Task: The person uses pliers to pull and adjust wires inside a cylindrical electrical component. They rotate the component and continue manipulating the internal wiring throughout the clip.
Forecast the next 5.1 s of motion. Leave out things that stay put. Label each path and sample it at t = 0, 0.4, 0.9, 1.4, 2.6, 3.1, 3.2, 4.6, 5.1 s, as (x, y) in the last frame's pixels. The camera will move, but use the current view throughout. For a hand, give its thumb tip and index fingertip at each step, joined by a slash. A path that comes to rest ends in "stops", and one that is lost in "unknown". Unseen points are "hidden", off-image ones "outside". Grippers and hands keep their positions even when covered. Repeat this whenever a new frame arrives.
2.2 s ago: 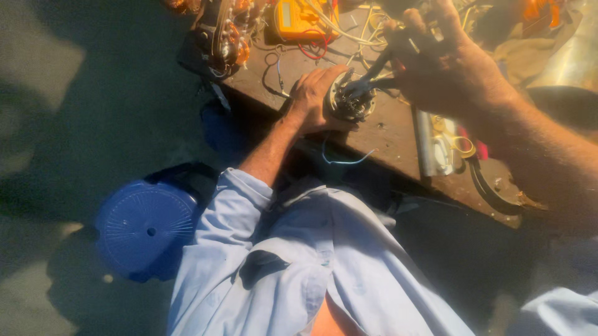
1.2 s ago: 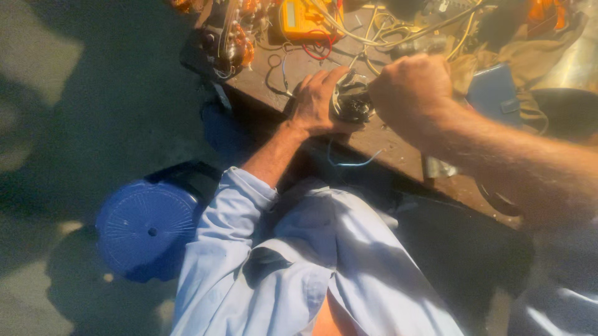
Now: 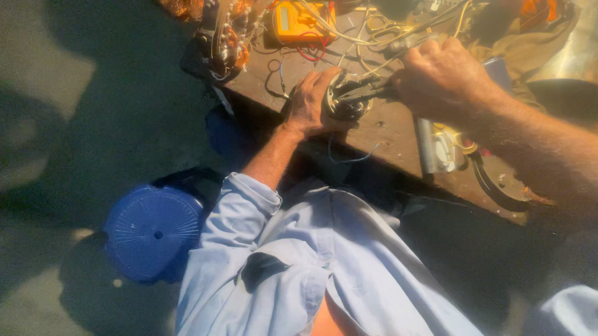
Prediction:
dark-handled pliers: (381, 88) (379, 88) (377, 93) (372, 93) (383, 100) (376, 93) (369, 85) (373, 94) (368, 97)
right hand: (412, 88)/(417, 85) (400, 87)/(410, 84) (404, 79)/(419, 85) (400, 87)/(418, 97) (409, 99)/(412, 92) (388, 81)/(415, 83) (387, 70)/(411, 75) (392, 86)/(409, 89) (399, 92)/(406, 94)

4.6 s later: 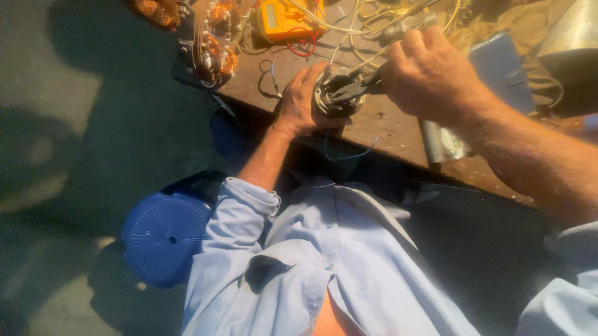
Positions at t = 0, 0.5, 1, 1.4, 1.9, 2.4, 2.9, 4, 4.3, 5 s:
dark-handled pliers: (368, 86) (364, 89) (375, 88) (389, 109) (399, 109) (397, 118) (389, 117) (414, 118) (402, 117) (411, 119)
cylindrical motor stator with wires: (338, 95) (340, 95) (333, 96) (336, 92) (330, 94) (341, 93) (338, 97) (357, 107) (361, 106) (376, 106)
left hand: (351, 121)/(330, 58) (354, 122)/(329, 65) (350, 124)/(313, 61) (332, 120)/(324, 87) (321, 122)/(321, 95) (330, 99)/(325, 85) (341, 106)/(339, 86) (357, 117)/(356, 76) (360, 119)/(360, 73) (385, 122)/(383, 76)
right hand: (387, 75)/(406, 77) (396, 81)/(404, 82) (403, 92)/(412, 89) (406, 123)/(412, 115) (405, 122)/(409, 111) (402, 137)/(408, 128) (390, 136)/(391, 128) (422, 126)/(425, 118) (422, 135)/(416, 116) (425, 129)/(437, 127)

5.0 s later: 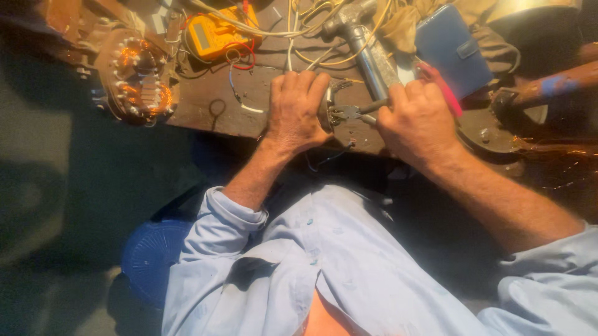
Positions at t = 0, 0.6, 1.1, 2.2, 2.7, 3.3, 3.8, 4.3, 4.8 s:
dark-handled pliers: (366, 114) (332, 79) (315, 73) (321, 123) (339, 102) (333, 87) (330, 86) (323, 93) (289, 79)
cylindrical motor stator with wires: (328, 108) (311, 83) (286, 84) (282, 105) (286, 104) (289, 103) (293, 99) (291, 101) (281, 113)
left hand: (341, 122)/(327, 78) (321, 101)/(293, 57) (302, 103)/(272, 57) (300, 127)/(266, 83) (310, 119)/(266, 84) (310, 119)/(271, 84) (314, 110)/(272, 81) (314, 113)/(271, 83) (303, 128)/(264, 87)
right hand: (382, 122)/(394, 118) (369, 63)/(379, 71) (331, 60)/(334, 56) (295, 132)/(301, 121) (383, 81)/(353, 82) (377, 70)/(368, 42) (375, 64)/(372, 46) (372, 84)/(375, 70) (286, 89)/(290, 62)

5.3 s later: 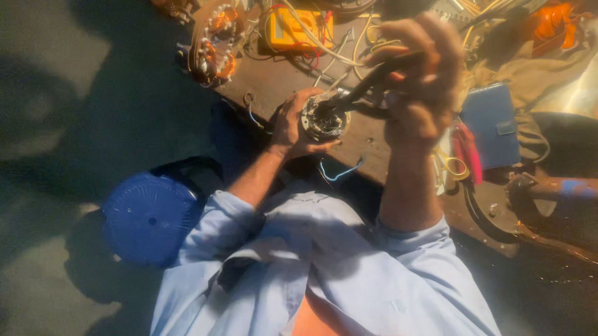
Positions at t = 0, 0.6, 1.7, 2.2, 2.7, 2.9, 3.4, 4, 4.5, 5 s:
dark-handled pliers: (366, 95) (379, 120) (362, 120) (332, 111) (333, 124) (336, 129) (325, 110) (333, 101) (372, 128) (366, 122)
right hand: (402, 98)/(431, 19) (407, 123)/(439, 112) (392, 125)/(438, 65) (365, 122)/(356, 75) (351, 148)/(358, 88) (346, 147)/(328, 93) (325, 115)/(348, 89) (348, 96)/(373, 37) (410, 128)/(432, 91) (384, 123)/(419, 73)

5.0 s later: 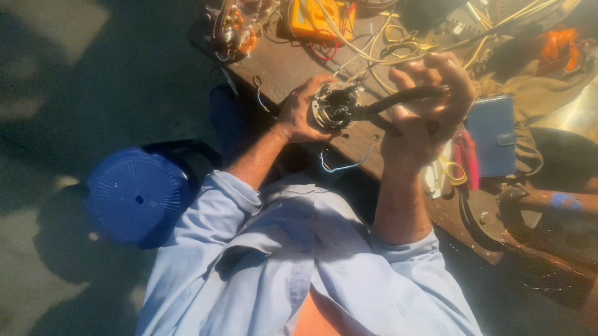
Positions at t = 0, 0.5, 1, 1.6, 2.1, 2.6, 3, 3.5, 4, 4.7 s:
dark-handled pliers: (383, 113) (377, 112) (370, 96) (373, 105) (377, 123) (368, 154) (359, 156) (360, 151) (357, 68) (412, 151)
right hand: (400, 116)/(443, 69) (403, 112)/(427, 91) (392, 96)/(413, 54) (387, 101)/(415, 94) (396, 119)/(438, 68) (383, 175)/(416, 144) (354, 191)/(401, 178) (365, 196)/(390, 160) (354, 55)/(358, 25) (443, 182)/(505, 178)

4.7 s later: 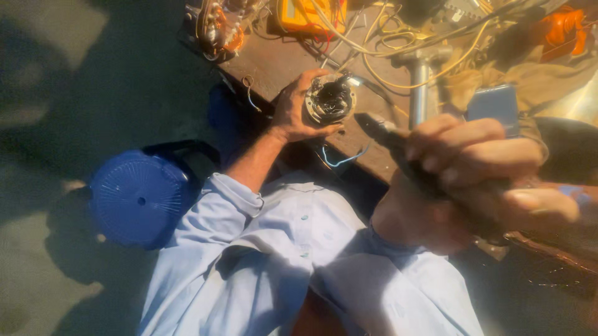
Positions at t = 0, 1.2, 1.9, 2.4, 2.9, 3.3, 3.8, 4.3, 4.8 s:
dark-handled pliers: (400, 149) (373, 108) (352, 81) (350, 85) (347, 78) (375, 77) (357, 87) (351, 81) (348, 67)
cylindrical motor stator with wires: (330, 100) (330, 101) (330, 101) (327, 103) (318, 107) (329, 102) stops
right hand: (433, 181)/(497, 176) (396, 110)/(438, 62) (373, 72)/(388, 2) (343, 89)/(357, 58) (326, 73)/(344, 45) (412, 52)/(429, 17) (377, 70)/(387, 40) (355, 61)/(371, 65) (375, 52)/(378, 31)

